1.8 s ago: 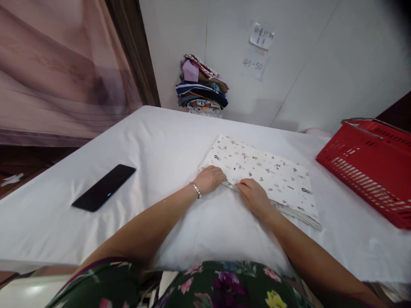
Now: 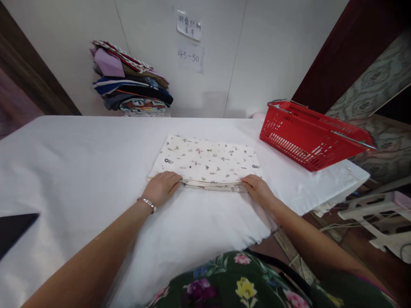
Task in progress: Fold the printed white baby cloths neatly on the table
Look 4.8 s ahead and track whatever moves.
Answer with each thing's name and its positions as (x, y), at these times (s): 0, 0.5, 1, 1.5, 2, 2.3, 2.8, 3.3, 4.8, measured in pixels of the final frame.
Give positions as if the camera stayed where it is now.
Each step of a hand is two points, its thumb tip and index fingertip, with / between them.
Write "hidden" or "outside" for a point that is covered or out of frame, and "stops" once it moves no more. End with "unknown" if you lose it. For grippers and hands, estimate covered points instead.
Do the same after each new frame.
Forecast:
right hand: (244, 183)/(240, 182) (245, 187)/(239, 187) (239, 188)/(237, 187) (240, 190)/(237, 190) (225, 187)/(221, 187) (223, 187)/(220, 189) (222, 192)/(218, 191) (219, 189)/(214, 187) (218, 171)/(216, 174)

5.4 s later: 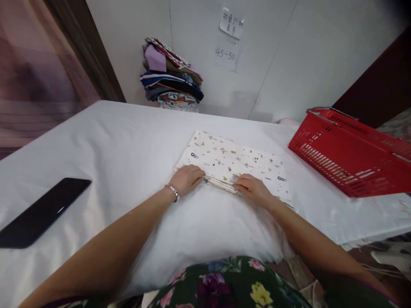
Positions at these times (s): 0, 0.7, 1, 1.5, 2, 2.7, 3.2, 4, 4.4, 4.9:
left hand: (203, 177)/(204, 176) (203, 178)/(205, 176) (203, 178)/(205, 176) (203, 178)/(204, 176) (203, 179)/(205, 177) (203, 178)/(205, 176) (203, 178)/(205, 176) (202, 179)/(205, 177) (211, 183)/(214, 179) (223, 184)/(221, 185)

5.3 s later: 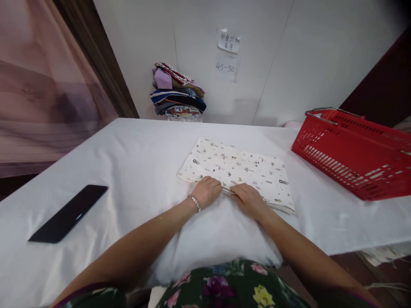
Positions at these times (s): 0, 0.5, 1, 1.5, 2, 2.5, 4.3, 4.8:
printed white baby cloth: (237, 171) (235, 170) (230, 168) (231, 168) (229, 168) (230, 167) (231, 176) (231, 176)
left hand: (221, 189)/(220, 192) (222, 190)/(224, 191) (222, 190)/(227, 188) (216, 189)/(227, 188) (218, 189)/(227, 188) (219, 190)/(228, 188) (205, 182)/(214, 172) (203, 198)/(210, 193)
right hand: (234, 195)/(229, 191) (232, 194)/(229, 193) (293, 213)/(287, 202) (291, 200)/(294, 209) (286, 201)/(296, 212) (289, 199)/(295, 203) unknown

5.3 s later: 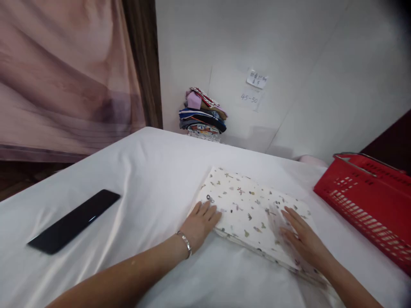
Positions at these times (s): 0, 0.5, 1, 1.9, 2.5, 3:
left hand: (207, 224)/(220, 215) (200, 220)/(217, 217) (200, 222)/(217, 217) (212, 229)/(219, 219) (216, 225)/(220, 218) (217, 225)/(221, 218)
right hand: (285, 228)/(282, 210) (278, 208)/(278, 197) (286, 201)/(289, 194) (235, 183)/(235, 174) (214, 177)/(216, 168) (213, 177)/(217, 170)

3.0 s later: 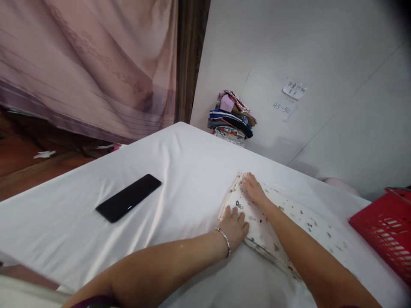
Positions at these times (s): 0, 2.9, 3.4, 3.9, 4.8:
left hand: (245, 232)/(248, 225) (246, 170)/(242, 173) (241, 171)/(240, 171) (240, 177)/(240, 177) (237, 189)/(233, 191)
right hand: (243, 182)/(245, 175) (242, 191)/(246, 178) (241, 192)/(242, 180) stops

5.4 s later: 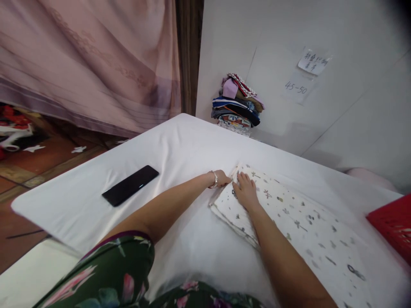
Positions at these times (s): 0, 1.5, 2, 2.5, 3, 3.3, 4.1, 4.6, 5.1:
printed white baby cloth: (287, 222) (296, 238) (290, 236) (288, 236) (288, 235) (288, 236) (288, 237) (291, 240) (292, 241)
left hand: (231, 183)/(225, 186) (214, 211)/(209, 211) (214, 210)/(210, 214) (212, 206)/(209, 213) (210, 201)/(209, 206) (219, 212)/(211, 212) (218, 212)/(212, 210) (218, 212)/(214, 213) (220, 202)/(217, 206)
right hand: (235, 183)/(237, 174) (219, 210)/(222, 209) (226, 206)/(225, 212) (220, 211)/(221, 216) (230, 204)/(231, 210) (231, 204)/(231, 210) (230, 206)/(231, 212) (234, 207)/(233, 211) (225, 208)/(226, 212)

